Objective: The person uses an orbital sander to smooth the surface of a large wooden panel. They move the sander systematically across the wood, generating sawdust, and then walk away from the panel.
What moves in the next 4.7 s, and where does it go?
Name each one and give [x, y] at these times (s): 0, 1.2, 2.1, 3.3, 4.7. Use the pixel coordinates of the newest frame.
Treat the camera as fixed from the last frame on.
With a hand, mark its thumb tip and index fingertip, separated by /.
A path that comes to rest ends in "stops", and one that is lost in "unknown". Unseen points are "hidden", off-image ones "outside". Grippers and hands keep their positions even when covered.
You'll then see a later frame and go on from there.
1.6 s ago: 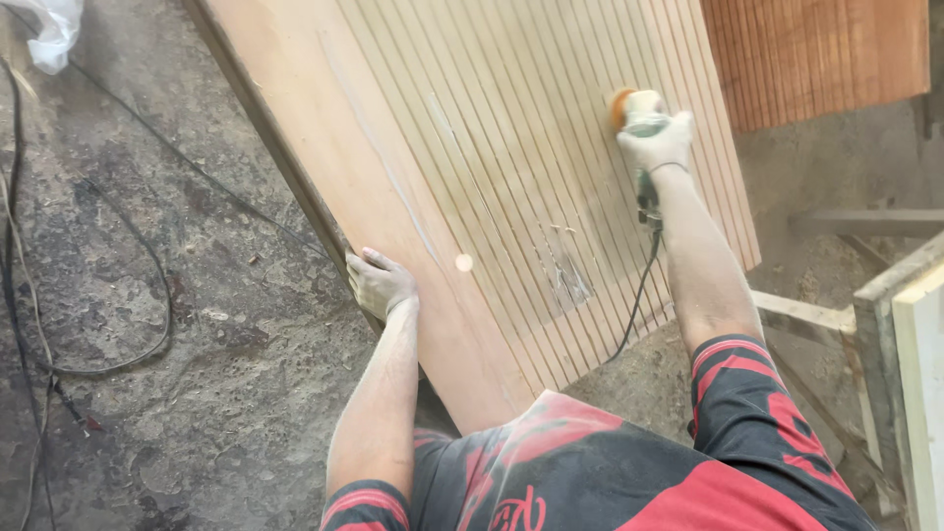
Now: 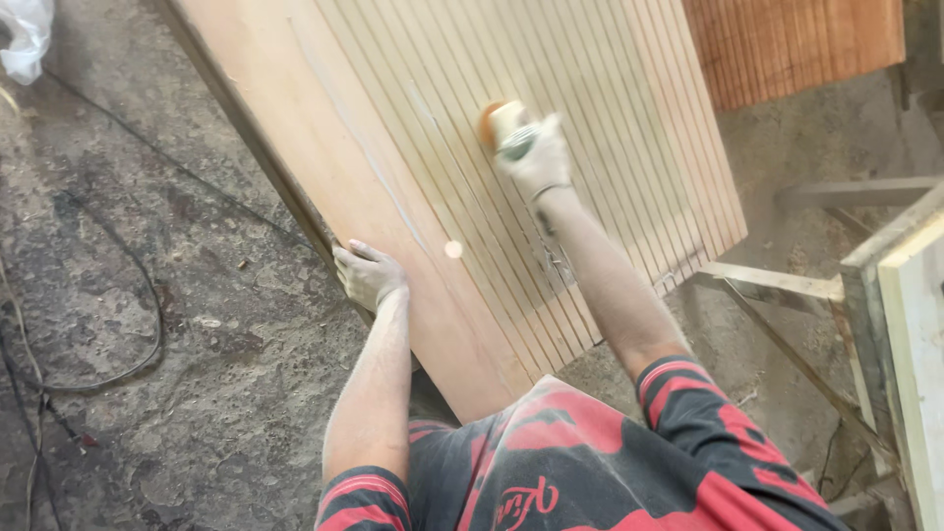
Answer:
electric sander with orange disc: [516, 142] [592, 180] [678, 234] [433, 339] [582, 45]
black power cord: [619, 297] [619, 297] hidden outside outside
left hand: [352, 240]/[335, 244] [352, 239]/[333, 243] [352, 233]/[336, 239] [102, 379]/[105, 408] [204, 131]/[186, 149]
right hand: [557, 115]/[529, 117] [603, 173]/[614, 168] [660, 208]/[699, 205] [465, 320]/[480, 307] [562, 61]/[616, 46]

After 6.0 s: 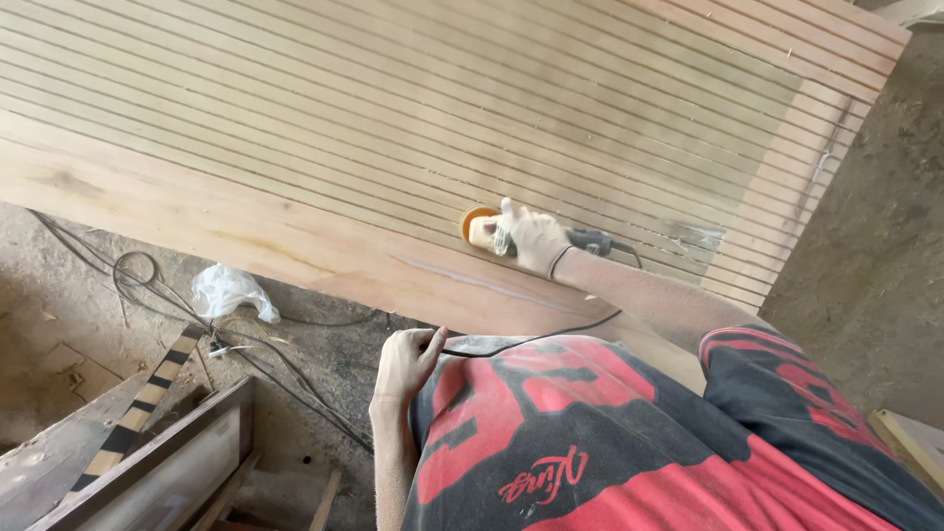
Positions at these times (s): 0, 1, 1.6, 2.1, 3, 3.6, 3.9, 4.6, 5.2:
electric sander with orange disc: [504, 235] [484, 209] [474, 156] [475, 161] [428, 230] [517, 48] [443, 145] [441, 106] [443, 193]
black power cord: [546, 335] [525, 341] [520, 336] [523, 317] [516, 354] [520, 301] [519, 345] [498, 302] [508, 319]
left hand: [444, 328]/[426, 352] [442, 351]/[428, 374] [432, 345]/[416, 369] [441, 346]/[424, 370] [440, 353]/[427, 369] [414, 372]/[404, 389] [427, 362]/[412, 381] [414, 368]/[408, 374] [414, 280]/[404, 255]
right hand: [506, 253]/[497, 209] [485, 232]/[487, 171] [472, 179]/[480, 129] [473, 180]/[468, 126] [443, 246]/[426, 176] [504, 68]/outside [441, 161]/[469, 96] [443, 127]/[449, 56] [453, 209]/[430, 171]

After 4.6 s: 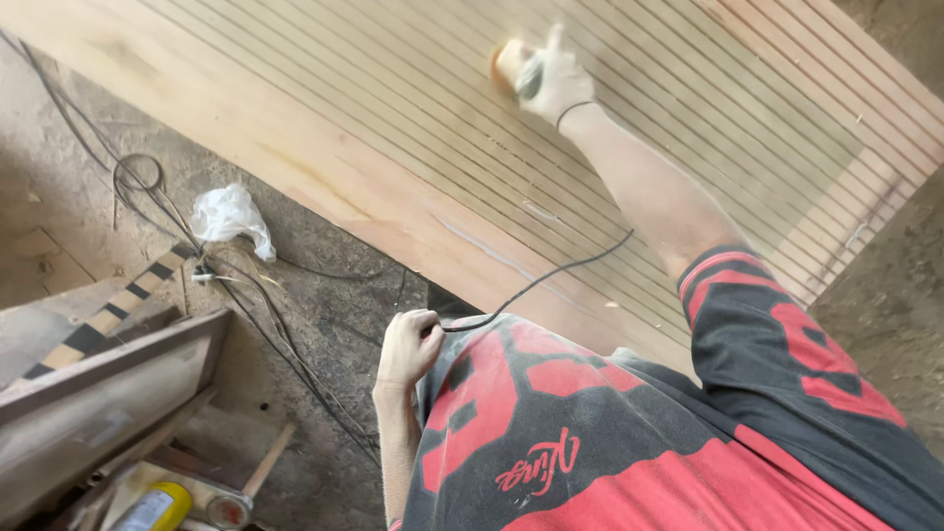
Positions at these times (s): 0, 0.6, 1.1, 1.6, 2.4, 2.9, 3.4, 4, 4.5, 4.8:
electric sander with orange disc: [527, 77] [504, 163] outside outside [432, 170] [529, 18] outside outside [417, 144] [449, 68]
black power cord: [538, 280] [543, 299] [590, 222] [585, 211] [473, 295] [558, 225] [583, 197] [556, 233] [556, 256] [560, 235]
left hand: [440, 325]/[432, 329] [460, 239]/[456, 212] [499, 182]/[492, 145] [492, 176]/[494, 139] [429, 203]/[401, 172] [486, 167]/[472, 135] [490, 171]/[487, 136] [488, 182]/[500, 143] [507, 198]/[518, 177] [496, 185]/[500, 147]
right hand: [522, 98]/[550, 28] [509, 181]/[497, 138] outside outside [433, 181]/[435, 129] [516, 46]/outside outside [499, 9]/outside [424, 161]/[418, 104] [449, 89]/[450, 37]

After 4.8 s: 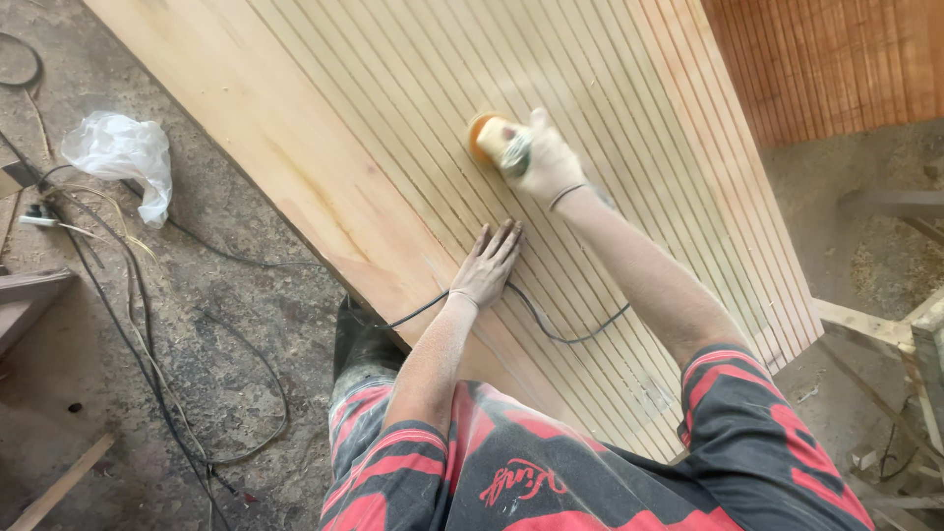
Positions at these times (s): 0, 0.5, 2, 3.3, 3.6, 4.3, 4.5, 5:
electric sander with orange disc: [512, 152] [645, 68] [424, 205] [624, 94] [557, 61] [413, 157] [498, 91] [550, 73]
black power cord: [553, 336] [584, 319] [389, 365] [447, 204] [399, 234] [309, 243] [371, 236] [439, 188]
left hand: [503, 266]/[520, 233] [502, 262]/[521, 229] [344, 297]/[350, 292] [323, 132]/[346, 96] [341, 119]/[346, 70] [318, 121]/[328, 63] [327, 127]/[339, 80] [329, 109]/[346, 82]
right hand: [503, 170]/[524, 125] [623, 80]/[668, 51] [409, 217]/[453, 171] [576, 40]/[607, 31] [540, 76]/[572, 71] [395, 170]/[450, 144] [477, 108]/[533, 86] unknown

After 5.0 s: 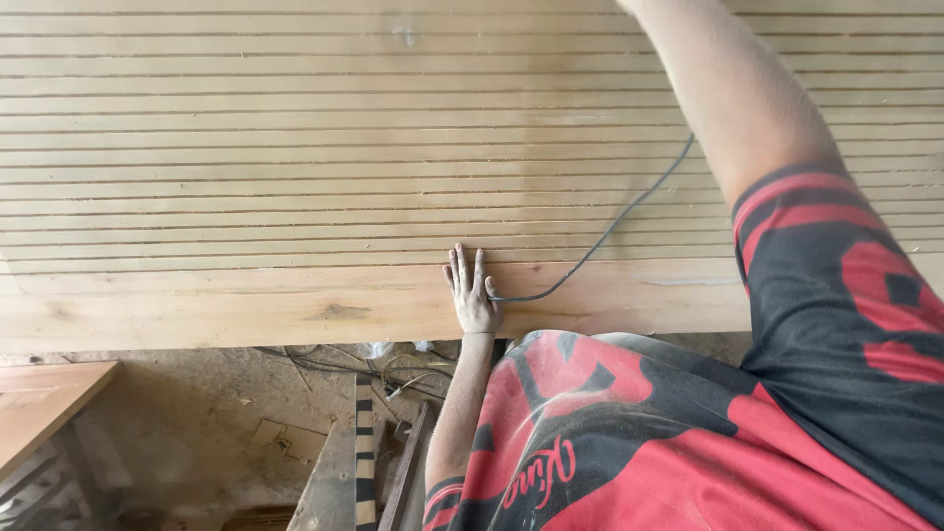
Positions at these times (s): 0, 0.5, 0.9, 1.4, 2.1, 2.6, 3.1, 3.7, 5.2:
electric sander with orange disc: [591, 83] [615, 15] [541, 165] [530, 254] outside outside [501, 148] [497, 235] [452, 69]
black power cord: [597, 248] [595, 262] [595, 354] [520, 360] [566, 254] [556, 205] [535, 340] [530, 362] [514, 329]
left hand: [490, 278]/[479, 250] [497, 286]/[479, 255] [502, 298]/[460, 263] [475, 300]/[443, 264] [448, 278]/[425, 244] [450, 276]/[426, 246] [448, 284]/[409, 254] [443, 282]/[408, 252] [440, 275]/[418, 246]

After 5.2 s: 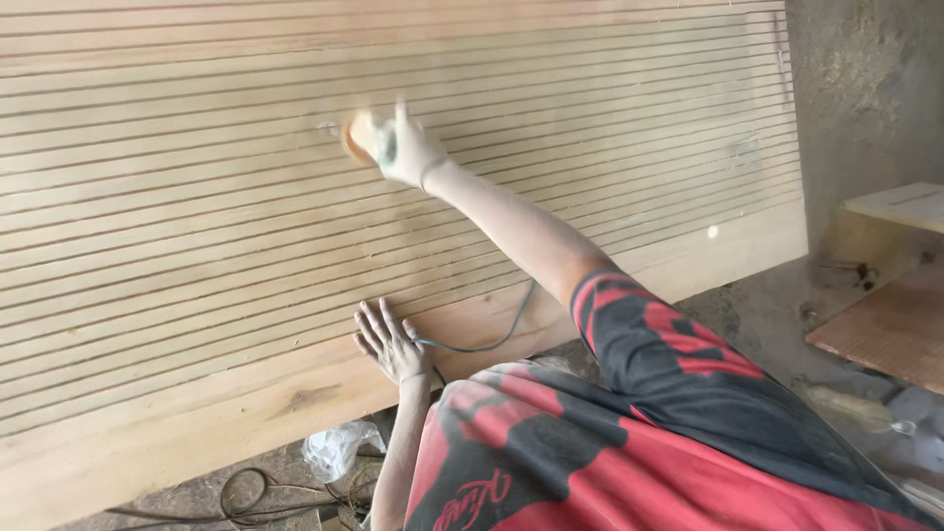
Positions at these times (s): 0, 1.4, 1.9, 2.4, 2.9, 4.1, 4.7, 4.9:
electric sander with orange disc: [378, 140] [378, 106] [414, 61] [394, 126] [400, 303] [400, 74] [325, 163] [352, 247]
black power cord: [487, 347] [459, 287] [430, 234] [455, 286] [433, 395] [428, 243] [448, 336] [441, 392]
left hand: [406, 317]/[379, 296] [371, 345]/[326, 309] [372, 347]/[329, 312] [368, 346]/[321, 312] [358, 355]/[311, 321] [360, 347]/[317, 314] [359, 349]/[308, 316] [358, 351]/[308, 320]
right hand: [382, 155]/[400, 100] [380, 135]/[388, 76] [358, 72]/[371, 53] [362, 132]/[371, 94] [403, 319]/[403, 275] [333, 83]/[340, 50] [324, 182]/[327, 132] [355, 269]/[357, 215]

